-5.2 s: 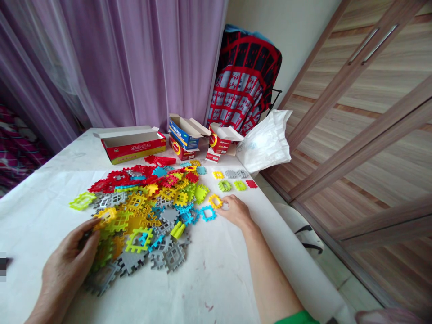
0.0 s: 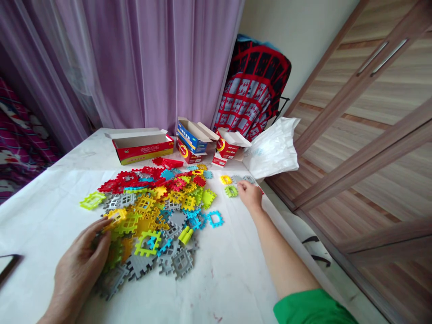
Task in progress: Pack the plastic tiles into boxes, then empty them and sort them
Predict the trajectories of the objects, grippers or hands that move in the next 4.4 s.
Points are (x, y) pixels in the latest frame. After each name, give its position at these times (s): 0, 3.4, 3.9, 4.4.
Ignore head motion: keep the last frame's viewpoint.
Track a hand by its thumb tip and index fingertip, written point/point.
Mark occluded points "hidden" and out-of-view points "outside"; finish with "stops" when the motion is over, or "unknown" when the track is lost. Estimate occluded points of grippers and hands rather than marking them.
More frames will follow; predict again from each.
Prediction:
right hand: (239, 184)/(237, 185) (236, 180)/(232, 179) (260, 170)/(255, 167) (238, 202)/(230, 198)

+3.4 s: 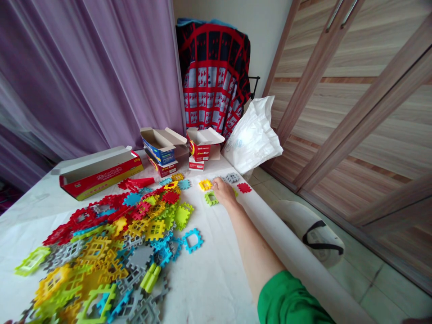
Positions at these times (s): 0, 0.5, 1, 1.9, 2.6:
blue square frame tile: (192, 240) (192, 240) (192, 240) (191, 242) (206, 234)
right hand: (215, 184)/(212, 184) (235, 169)/(230, 166) (217, 214)/(209, 210) (188, 251)/(193, 234) (204, 239)/(213, 224)

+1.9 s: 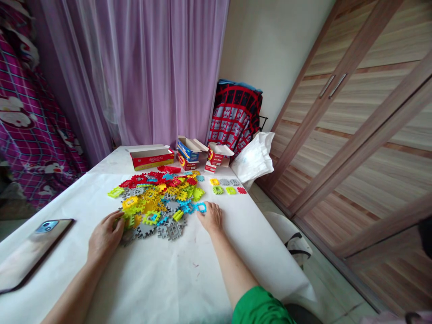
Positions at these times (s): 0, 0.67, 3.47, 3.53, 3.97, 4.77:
blue square frame tile: (201, 208) (211, 206) (247, 197) (248, 197) (247, 196) (243, 194)
right hand: (200, 211)/(204, 204) (210, 208)/(217, 202) (248, 203)/(252, 197) (248, 203)/(252, 197) (247, 201)/(251, 196) (233, 203)/(233, 199)

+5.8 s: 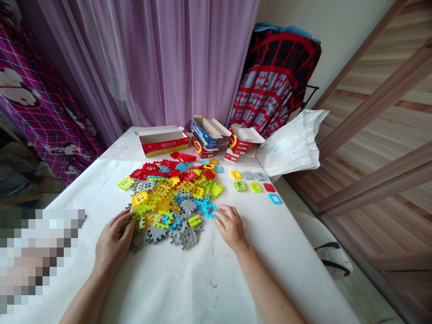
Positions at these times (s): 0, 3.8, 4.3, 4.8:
blue patterned square tile: (209, 210) (276, 197) stops
right hand: (216, 217)/(212, 213) (275, 202)/(285, 196) (275, 202)/(285, 196) (279, 200)/(287, 197)

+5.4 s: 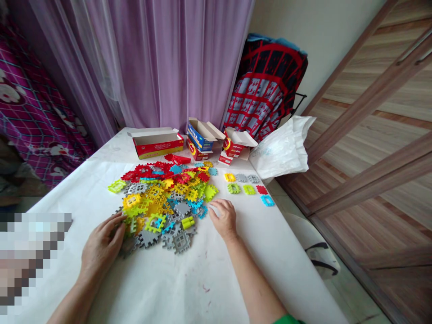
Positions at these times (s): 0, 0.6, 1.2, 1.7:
blue patterned square tile: (198, 206) (200, 206) (224, 207) (224, 206)
right hand: (211, 207)/(209, 204) (207, 203)/(202, 202) (234, 210)/(232, 204) (230, 211)/(225, 201)

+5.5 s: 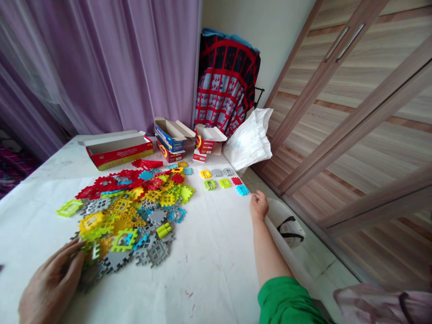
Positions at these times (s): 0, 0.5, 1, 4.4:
small blue plastic tile: (177, 214) (177, 214) (189, 216) (242, 189)
gray square frame tile: (175, 215) (175, 215) (187, 217) (187, 217)
right hand: (254, 196)/(255, 191) (188, 222)/(187, 212) (191, 222)/(190, 213) (243, 192)/(254, 185)

